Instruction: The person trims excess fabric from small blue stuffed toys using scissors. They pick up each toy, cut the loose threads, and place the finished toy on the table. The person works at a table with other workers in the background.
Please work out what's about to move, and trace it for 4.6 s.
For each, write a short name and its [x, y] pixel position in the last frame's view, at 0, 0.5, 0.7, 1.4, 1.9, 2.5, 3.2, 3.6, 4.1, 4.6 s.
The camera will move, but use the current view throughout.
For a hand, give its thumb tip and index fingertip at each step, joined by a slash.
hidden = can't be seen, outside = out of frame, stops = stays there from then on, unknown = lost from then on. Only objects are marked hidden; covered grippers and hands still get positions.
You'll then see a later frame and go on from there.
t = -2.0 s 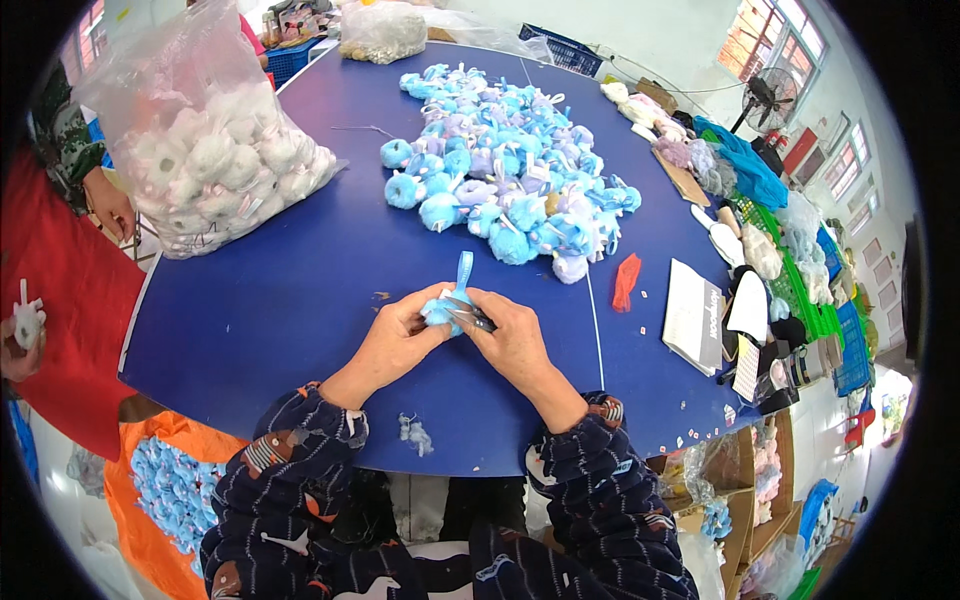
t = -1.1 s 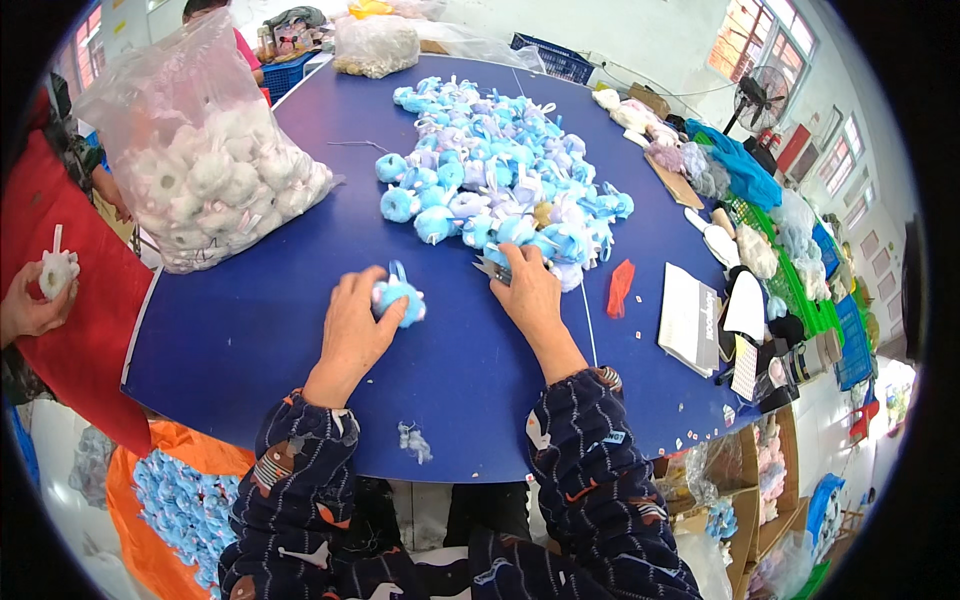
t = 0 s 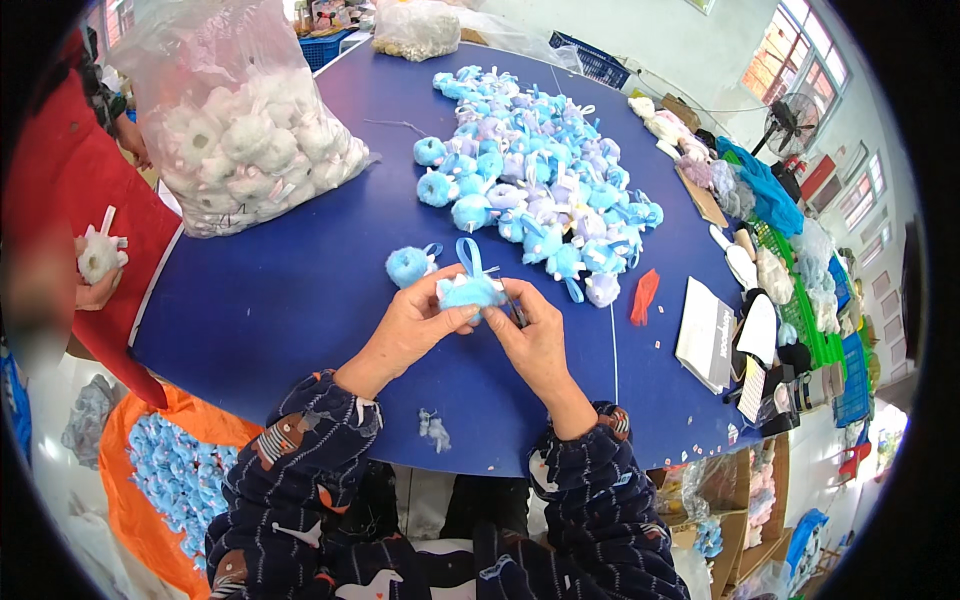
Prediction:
small metal thread scissors: [514, 312] [555, 286] [573, 275] [546, 287] [565, 276] [494, 322] [505, 307] [500, 301] [500, 298] [515, 292]
blue plush toy: [410, 265] [410, 265] [410, 265] [410, 265] [410, 265] [410, 265] [419, 269] [433, 276] [448, 287] [430, 292]
blue plush toy: [470, 292] [125, 429] hidden hidden hidden hidden hidden hidden hidden hidden
blue plush toy: [564, 261] [564, 261] [567, 263] [476, 273] [473, 297] [454, 298] [472, 300] [478, 301] [485, 298] [462, 298]
left hand: [469, 309]/[471, 274] [257, 238]/[323, 197] [394, 258]/[396, 246] [472, 297]/[491, 287] [470, 310]/[476, 282] [467, 308]/[468, 283] [422, 258]/[404, 239] [437, 281]/[424, 259] [438, 285]/[447, 269] [444, 290]/[448, 270]
right hand: [485, 309]/[495, 288] [527, 276]/[526, 280] [559, 265]/[570, 256] [516, 296]/[506, 287] [545, 282]/[526, 269] [472, 326]/[476, 303] [488, 307]/[499, 296] [492, 310]/[500, 298] [489, 308]/[500, 294] [496, 292]/[496, 291]

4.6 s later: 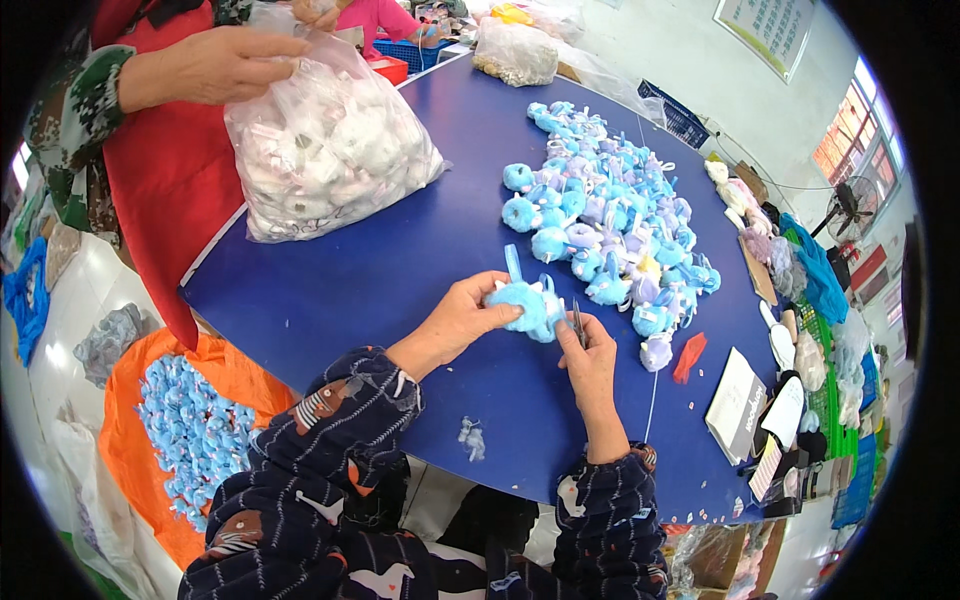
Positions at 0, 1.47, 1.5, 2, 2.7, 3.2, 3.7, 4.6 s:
small metal thread scissors: [578, 325] [598, 324] [602, 325] [601, 327] [600, 328] [606, 321] [589, 328] [556, 332]
white plush toy: hidden hidden hidden hidden hidden [494, 230] [494, 230] [525, 321]
left hand: [516, 309]/[523, 292] [294, 363]/[295, 335] [311, 348]/[314, 319] [355, 200]/[363, 172] [233, 118]/[239, 89] [457, 330]/[453, 286] [478, 205]/[475, 178] [503, 317]/[513, 298]
right hand: [561, 322]/[560, 322] [588, 318]/[587, 325] [589, 318]/[588, 326] [591, 316]/[591, 326] [588, 316]/[589, 326] [592, 309]/[588, 308] [577, 321]/[582, 318] [556, 336]/[562, 332]

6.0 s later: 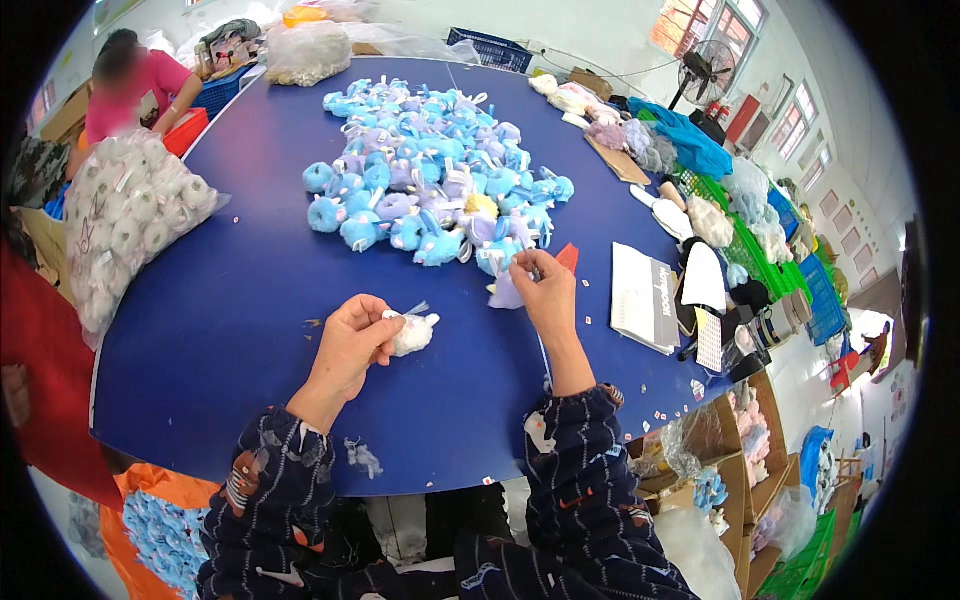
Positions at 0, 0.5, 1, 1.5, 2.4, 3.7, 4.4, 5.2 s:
small metal thread scissors: [530, 271] [484, 284] [507, 272] [468, 297] [502, 223] [389, 280] stops
white plush toy: [410, 333] [406, 331] [381, 323] [391, 327] [351, 282] [304, 272] [305, 269] [328, 273]
lavender plush toy: [507, 291] [435, 299] [436, 299] [417, 353] [376, 318] hidden hidden hidden
blue plush toy: [438, 246] [438, 246] [438, 246] [438, 246] [438, 246] [382, 319] [377, 325] [378, 329]
left hand: [399, 318]/[390, 316] [399, 313]/[392, 309] [363, 292]/[357, 289] [398, 324]/[400, 305] [340, 284]/[338, 278] [374, 300]/[365, 277] [360, 293]/[360, 278] [348, 293]/[344, 287]
right hand: [514, 267]/[517, 265] [452, 290]/[457, 296] [482, 274]/[473, 286] [440, 304]/[438, 313] [490, 221]/[495, 217] [374, 286]/[379, 284] [374, 297]/[376, 295] [370, 297]/[366, 289]

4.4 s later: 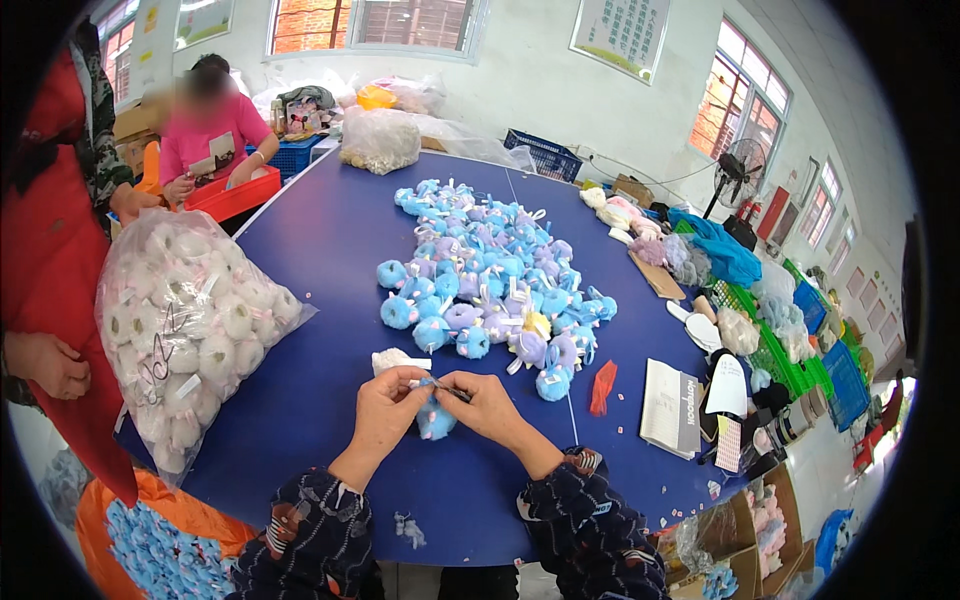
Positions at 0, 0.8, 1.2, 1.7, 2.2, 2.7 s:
small metal thread scissors: [450, 390] [452, 385] [451, 385] [540, 317] [537, 365] [505, 383]
white plush toy: [393, 363] [408, 371] [415, 360] [429, 358] [396, 360] [393, 362]
lavender plush toy: hidden hidden hidden [406, 372] [399, 381] [392, 390]
blue plush toy: [435, 417] [438, 420] [439, 416] [450, 381] [442, 387] [433, 371]
yellow plush toy: [537, 324] [537, 324] [537, 324] [535, 318] [501, 363] [469, 376]
left hand: [427, 387]/[428, 374] [417, 386]/[413, 380] [413, 383]/[409, 376] [445, 407]/[452, 401] [450, 397]/[448, 382] [461, 413]/[449, 400]
right hand: [439, 393]/[439, 391] [435, 392]/[430, 385] [439, 391]/[434, 380] [529, 322]/[543, 311] [511, 360]/[499, 349] [469, 385]/[481, 366]

